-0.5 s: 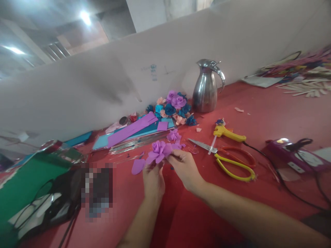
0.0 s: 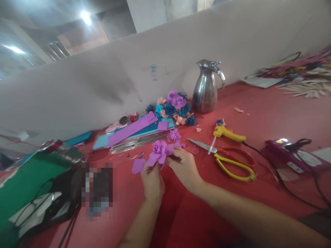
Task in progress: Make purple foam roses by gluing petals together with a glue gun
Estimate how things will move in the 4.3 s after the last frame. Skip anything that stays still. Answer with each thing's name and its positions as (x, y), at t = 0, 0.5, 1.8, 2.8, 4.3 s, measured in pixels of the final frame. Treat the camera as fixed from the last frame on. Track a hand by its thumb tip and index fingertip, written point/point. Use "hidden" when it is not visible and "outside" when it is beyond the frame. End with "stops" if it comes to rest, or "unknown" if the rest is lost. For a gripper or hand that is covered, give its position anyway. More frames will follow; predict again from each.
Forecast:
right hand: (165, 157)/(160, 157) (163, 161)/(161, 161) (162, 159)/(159, 156) (162, 157)/(161, 159) (168, 164)/(161, 160)

